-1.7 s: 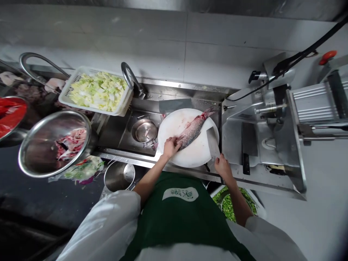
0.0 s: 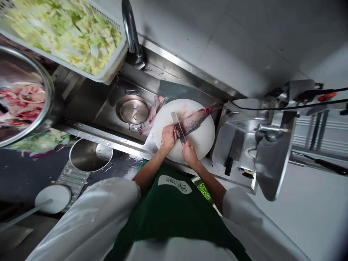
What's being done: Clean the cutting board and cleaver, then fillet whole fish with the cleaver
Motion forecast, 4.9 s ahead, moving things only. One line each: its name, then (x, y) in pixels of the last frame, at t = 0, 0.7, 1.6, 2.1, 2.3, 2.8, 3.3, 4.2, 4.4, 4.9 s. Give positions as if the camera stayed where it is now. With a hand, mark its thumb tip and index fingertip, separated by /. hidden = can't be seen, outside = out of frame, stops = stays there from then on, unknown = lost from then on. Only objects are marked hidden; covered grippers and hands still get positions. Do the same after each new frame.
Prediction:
steel cleaver: (178, 127) (182, 132) (178, 125) (176, 120) (178, 120) (179, 131) (178, 127) (180, 133) stops
fish head: hidden hidden hidden hidden hidden hidden (170, 135) (152, 132) (160, 139) (168, 131)
left hand: (175, 129)/(176, 128) (176, 139)/(180, 132) (176, 140)/(179, 130) (177, 139)/(178, 129) (175, 138)/(179, 128) (174, 140)/(177, 132) (173, 140)/(175, 132) (157, 138)/(155, 129) (164, 138)/(162, 132) (170, 136)/(169, 126)
right hand: (185, 144)/(185, 144) (188, 147)/(187, 147) (183, 136)/(183, 135) (182, 136)/(182, 136) (183, 134)/(184, 135) (185, 149)/(184, 143) (183, 144)/(183, 141) (184, 150)/(184, 149) stops

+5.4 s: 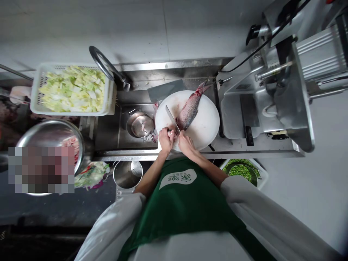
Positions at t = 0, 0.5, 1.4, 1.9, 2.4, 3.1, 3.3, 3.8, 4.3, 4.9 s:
steel cleaver: (172, 119) (172, 119) (179, 125) (178, 124) (169, 122) (165, 125) (174, 129) (195, 113) (220, 125) (219, 124)
fish head: (172, 134) (173, 136) (169, 133) (168, 135) (167, 135) (165, 134) (162, 134) (167, 122) (163, 124) (163, 124)
left hand: (173, 132)/(171, 129) (172, 136)/(173, 133) (172, 132)/(171, 130) (173, 134)/(171, 134) (165, 130)/(165, 131) (164, 129)/(165, 131) (166, 131)/(161, 131) (172, 124)/(165, 118) (178, 131)/(180, 129) (194, 153)/(197, 153)
right hand: (181, 139)/(180, 135) (181, 137)/(182, 133) (188, 136)/(187, 137) (188, 136)/(186, 135) (180, 138)/(179, 135) (177, 138)/(176, 135) (182, 139)/(182, 137) (199, 131)/(201, 131) (221, 141)/(223, 140) (221, 140)/(222, 141)

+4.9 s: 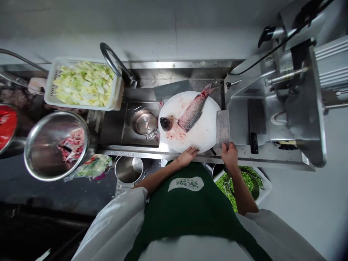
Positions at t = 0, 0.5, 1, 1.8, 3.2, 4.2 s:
steel cleaver: (223, 128) (217, 136) (217, 134) (171, 112) (187, 134) (178, 114)
fish head: (166, 123) (166, 123) (172, 125) (173, 125) (173, 125) (172, 121)
small fish fin scrap: (196, 151) (131, 127) hidden hidden hidden hidden
left hand: (194, 156)/(198, 156) (135, 127)/(135, 125) (171, 128)/(169, 122) (153, 139)/(154, 140) (148, 134)/(150, 131) (175, 130)/(175, 124)
right hand: (223, 145)/(224, 145) (219, 151)/(221, 151) (219, 149)/(219, 149) (179, 127)/(182, 126) (195, 146)/(196, 146) (183, 130)/(184, 130)

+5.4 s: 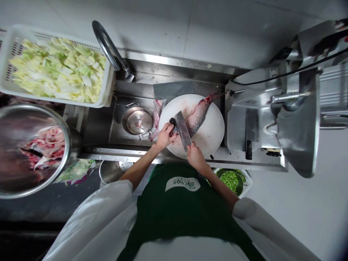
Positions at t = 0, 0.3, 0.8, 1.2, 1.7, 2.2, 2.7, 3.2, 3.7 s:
steel cleaver: (183, 130) (178, 119) (176, 116) (181, 119) (178, 112) (178, 112) (181, 126) (174, 121) (170, 117)
fish head: (173, 125) (175, 126) (172, 122) (177, 126) (173, 119) (172, 119) (176, 135) stops
left hand: (175, 134)/(175, 126) (175, 133)/(175, 126) (173, 131)/(174, 124) (174, 135)/(176, 127) (171, 129)/(173, 120) (171, 128)/(174, 122) (199, 107)/(207, 97) (204, 106)/(217, 92) (170, 74)/(170, 66)
right hand: (189, 148)/(188, 148) (184, 139)/(183, 136) (180, 135)/(182, 134) (185, 135)/(185, 134) (179, 131)/(181, 131) (178, 132)/(180, 131) (178, 133)/(180, 134) (176, 131)/(179, 132) (173, 131)/(176, 131)

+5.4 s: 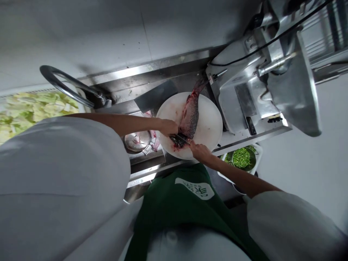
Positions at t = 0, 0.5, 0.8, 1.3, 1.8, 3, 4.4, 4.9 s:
left hand: (172, 135)/(173, 135) (173, 134)/(175, 135) (176, 132)/(176, 132) (180, 147)/(180, 143) (198, 118)/(200, 102) (175, 137)/(173, 138) (176, 143)/(173, 143) (183, 149)/(178, 144)

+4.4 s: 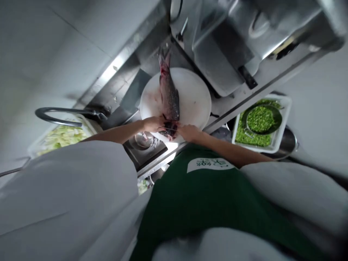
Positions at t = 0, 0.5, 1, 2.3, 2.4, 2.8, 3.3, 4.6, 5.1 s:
steel cleaver: (170, 128) (163, 124) (162, 127) (157, 130) (160, 129) (163, 129) (165, 129) (170, 128) (167, 124)
left hand: (164, 129)/(162, 130) (172, 133)/(166, 130) (173, 135)/(171, 135) (162, 138)/(161, 136) (163, 136)/(162, 134) (157, 138)/(159, 135) (158, 131)/(157, 132) (159, 130)/(161, 131) (158, 128)/(159, 127)
right hand: (182, 133)/(179, 131) (180, 134)/(178, 131) (178, 137)/(177, 134) (178, 137)/(179, 131) (179, 137)/(180, 130) (180, 136)/(179, 127) (180, 134)/(178, 129) (179, 128)/(177, 118) (182, 129)/(180, 124)

